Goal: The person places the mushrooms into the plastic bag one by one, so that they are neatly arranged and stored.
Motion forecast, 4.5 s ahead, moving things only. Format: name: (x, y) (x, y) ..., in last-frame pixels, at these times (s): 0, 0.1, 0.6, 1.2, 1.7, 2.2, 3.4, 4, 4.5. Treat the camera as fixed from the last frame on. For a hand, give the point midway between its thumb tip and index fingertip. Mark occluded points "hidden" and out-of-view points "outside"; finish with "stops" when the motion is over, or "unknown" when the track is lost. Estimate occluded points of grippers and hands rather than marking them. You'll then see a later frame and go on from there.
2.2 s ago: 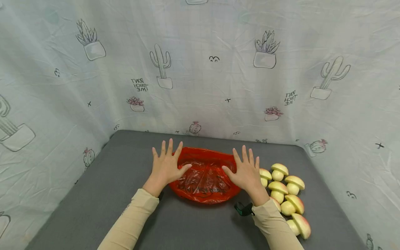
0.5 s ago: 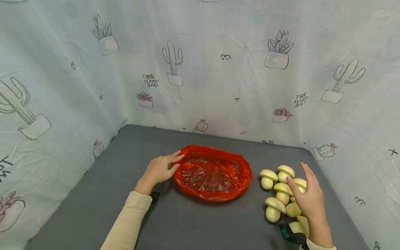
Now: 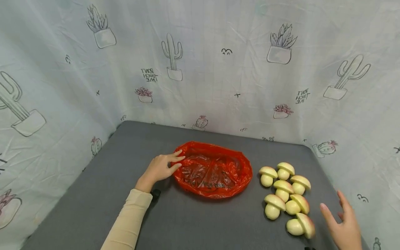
pale yellow mushroom with pink cap: (301, 226) (301, 226) (301, 226) (302, 225) (302, 226) (304, 226) (303, 218) (278, 199) (253, 179)
right hand: (334, 198) (337, 205) (321, 218) (306, 222) (304, 224) (305, 225) (302, 213) (277, 195) (252, 178)

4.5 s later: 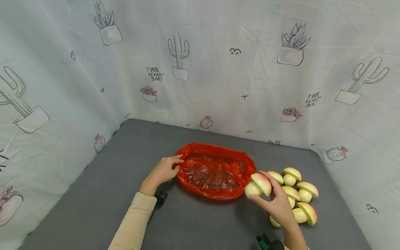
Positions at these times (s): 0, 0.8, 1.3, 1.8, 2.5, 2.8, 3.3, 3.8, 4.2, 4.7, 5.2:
pale yellow mushroom with pink cap: (258, 187) (228, 166) (216, 159) (203, 156) (195, 159) stops
right hand: (256, 184) (224, 164) (212, 157) (197, 155) (191, 159) stops

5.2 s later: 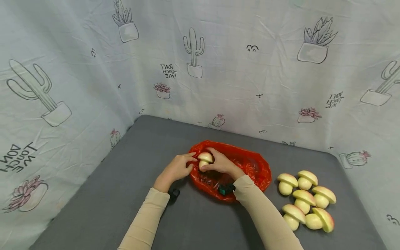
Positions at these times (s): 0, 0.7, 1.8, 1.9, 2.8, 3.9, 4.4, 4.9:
right hand: (201, 159) (209, 159) (227, 161) (229, 162) (279, 176) (329, 213) (329, 217) (327, 220)

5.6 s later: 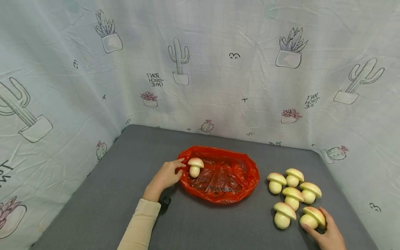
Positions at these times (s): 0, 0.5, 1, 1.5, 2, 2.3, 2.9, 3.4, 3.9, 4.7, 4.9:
pale yellow mushroom with pink cap: (312, 219) (320, 219) (314, 204) (288, 189) (256, 176) (240, 171) (218, 165) (212, 165) (211, 165) stops
right hand: (314, 216) (322, 217) (316, 202) (287, 188) (255, 175) (239, 170) (215, 164) (208, 164) stops

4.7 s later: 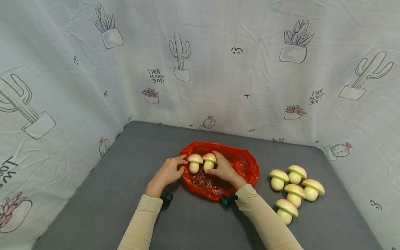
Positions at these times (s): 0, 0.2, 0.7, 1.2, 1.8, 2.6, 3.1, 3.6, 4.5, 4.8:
right hand: (207, 161) (207, 161) (210, 161) (218, 159) (236, 160) (288, 162) (315, 169) (322, 177) (317, 187) (315, 188)

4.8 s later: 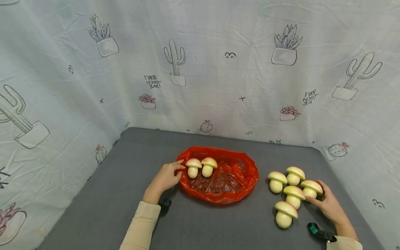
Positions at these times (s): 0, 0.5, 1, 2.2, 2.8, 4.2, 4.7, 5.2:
pale yellow mushroom with pink cap: (311, 190) (312, 190) (321, 183) (273, 175) (246, 170) (224, 165) stops
right hand: (313, 189) (314, 189) (324, 182) (273, 174) (246, 168) (223, 165) stops

